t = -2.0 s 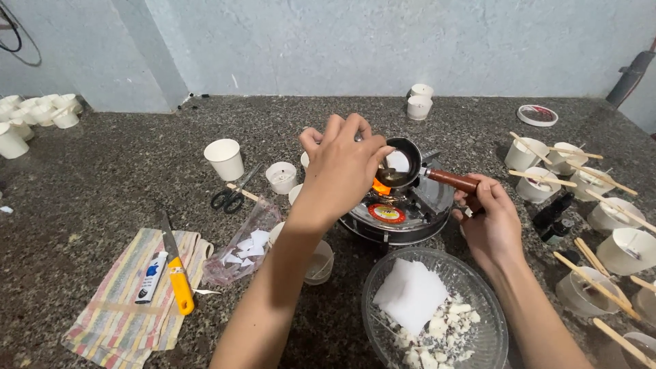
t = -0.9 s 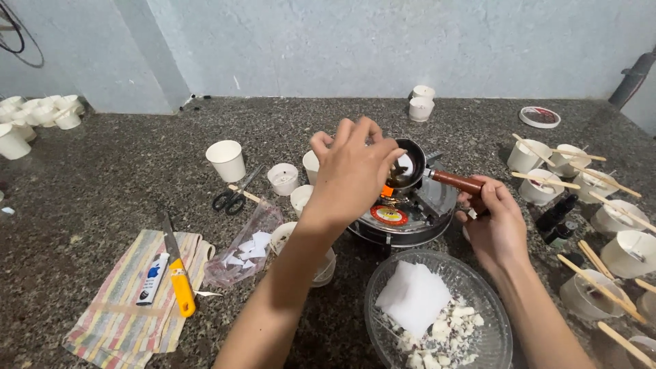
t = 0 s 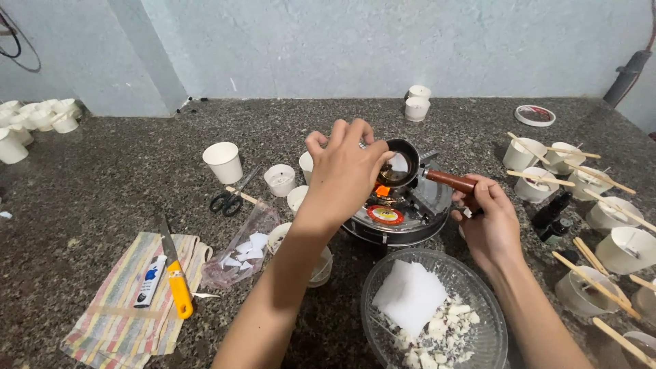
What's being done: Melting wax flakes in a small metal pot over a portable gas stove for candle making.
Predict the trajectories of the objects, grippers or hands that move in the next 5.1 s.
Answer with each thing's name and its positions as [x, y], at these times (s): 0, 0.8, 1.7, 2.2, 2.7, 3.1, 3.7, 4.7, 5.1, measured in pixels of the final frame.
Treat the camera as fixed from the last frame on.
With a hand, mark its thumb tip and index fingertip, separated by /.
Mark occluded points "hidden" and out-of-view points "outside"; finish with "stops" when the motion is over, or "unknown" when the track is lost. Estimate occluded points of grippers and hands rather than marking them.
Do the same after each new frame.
small metal pot with wooden handle: [401, 166] [400, 168] [401, 175] [397, 189] [396, 186] [399, 184] [402, 175] stops
metal spoon: [386, 165] [394, 167] [385, 174] [377, 174] [382, 174] [388, 173] stops

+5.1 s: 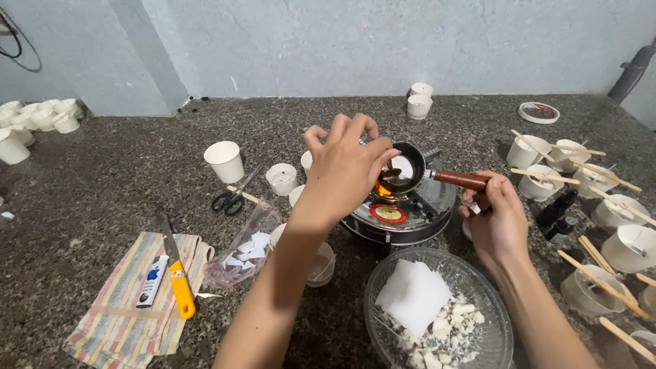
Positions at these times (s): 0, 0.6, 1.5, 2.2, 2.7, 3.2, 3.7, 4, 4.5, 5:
small metal pot with wooden handle: [406, 169] [404, 170] [403, 170] [401, 173] [403, 167] [404, 168] [408, 164] stops
metal spoon: [390, 168] [393, 168] [385, 172] [377, 170] [381, 167] [384, 165] [377, 157] [374, 149] [392, 151] [379, 136]
left hand: [393, 152]/[381, 160] [393, 150]/[386, 159] [391, 146]/[382, 158] [381, 142]/[371, 150] [384, 142]/[375, 153] [381, 141]/[373, 150] [368, 135]/[361, 156] [352, 132]/[359, 151] [390, 134]/[376, 144] [365, 119]/[363, 134]

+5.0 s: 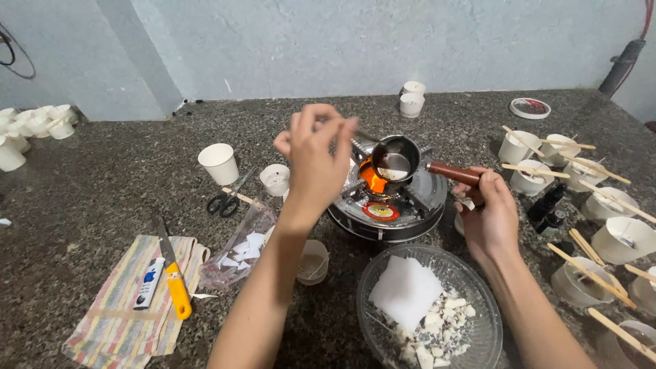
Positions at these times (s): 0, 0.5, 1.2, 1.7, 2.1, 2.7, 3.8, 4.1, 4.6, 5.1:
small metal pot with wooden handle: [400, 160] [403, 162] [409, 166] [408, 165] [408, 164] [406, 165] [391, 167] [395, 167] [393, 168] [390, 174]
metal spoon: [367, 136] [350, 176] [420, 342] [405, 334] [388, 319] [391, 312] [371, 158] [389, 167] [377, 164] [373, 171]
left hand: [352, 120]/[352, 135] [309, 181]/[321, 189] [436, 344]/[413, 334] [399, 324]/[385, 318] [364, 299]/[362, 327] [361, 290]/[368, 305] [357, 147]/[355, 153] [392, 154]/[396, 158] [370, 155]/[373, 157] [374, 159]/[374, 162]
right hand: [493, 175]/[470, 170] [492, 172]/[468, 170] [502, 171]/[481, 173] [498, 170]/[480, 171] [497, 169]/[478, 170] [497, 170]/[476, 168] [481, 172]/[456, 171] [481, 175]/[458, 173] [473, 175]/[452, 174] [464, 179]/[450, 176]

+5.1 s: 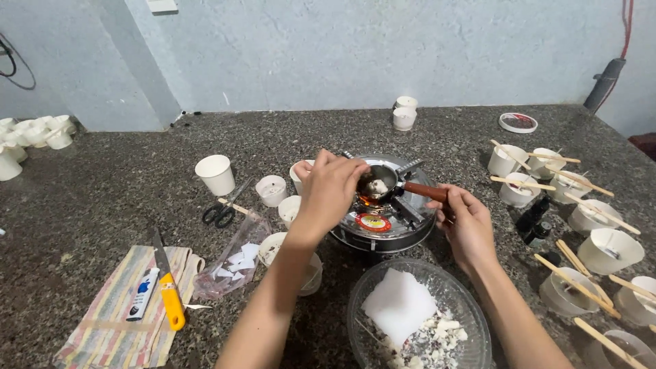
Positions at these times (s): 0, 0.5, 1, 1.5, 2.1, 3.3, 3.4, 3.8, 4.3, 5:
metal spoon: [364, 180] [357, 188] [362, 164] [359, 170] [356, 179] [363, 175] [366, 176] [362, 177] [362, 180] [361, 175]
small clump of white wax: [378, 188] [367, 188] [375, 180] [366, 180] [368, 178] [376, 176] [377, 184] [372, 175] stops
left hand: [364, 168]/[365, 172] [356, 151]/[361, 160] [353, 150]/[361, 159] [362, 158]/[361, 164] [355, 157]/[358, 173] [363, 160]/[362, 167] [366, 162]/[368, 169] [363, 159]/[363, 171] stops

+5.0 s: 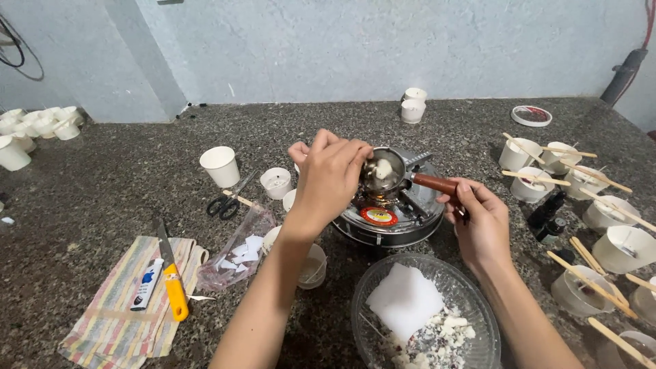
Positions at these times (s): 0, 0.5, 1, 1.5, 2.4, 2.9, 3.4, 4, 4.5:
metal spoon: [368, 166] [366, 173] [376, 175] [380, 172] [360, 167] [368, 178] [377, 170] [376, 169] [370, 166]
small clump of white wax: [383, 168] [374, 177] [377, 181] [380, 184] [379, 173] [376, 175] [374, 177] [377, 181] [388, 176]
left hand: [366, 148]/[366, 161] [365, 148]/[365, 164] [373, 152]/[374, 169] [378, 158]/[381, 164] [357, 145]/[358, 158] [371, 153]/[373, 165] [378, 155]/[379, 163] [376, 155]/[378, 164] [369, 152]/[370, 163]

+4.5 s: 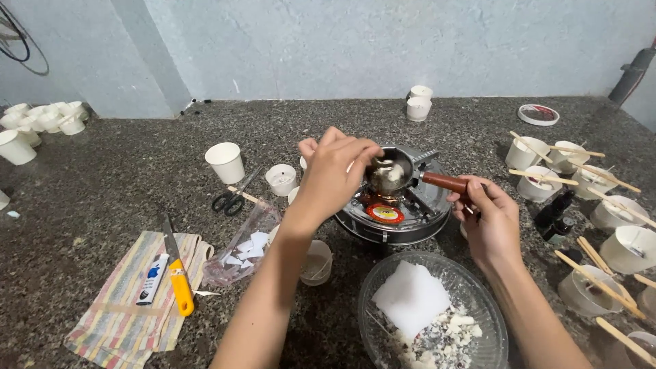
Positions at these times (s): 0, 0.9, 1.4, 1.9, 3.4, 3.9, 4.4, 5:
metal spoon: [377, 163] [374, 174] [381, 170] [376, 168] [388, 171] [380, 165] [378, 179] [371, 179]
small clump of white wax: [395, 173] [391, 182] [388, 187] [376, 170] [381, 176] [390, 175] hidden hidden
left hand: [377, 149]/[377, 160] [376, 145]/[373, 166] [386, 150]/[388, 162] [381, 149]/[380, 157] [390, 155]/[392, 162] [383, 149]/[383, 160] [386, 149]/[382, 172] [379, 144]/[374, 166]

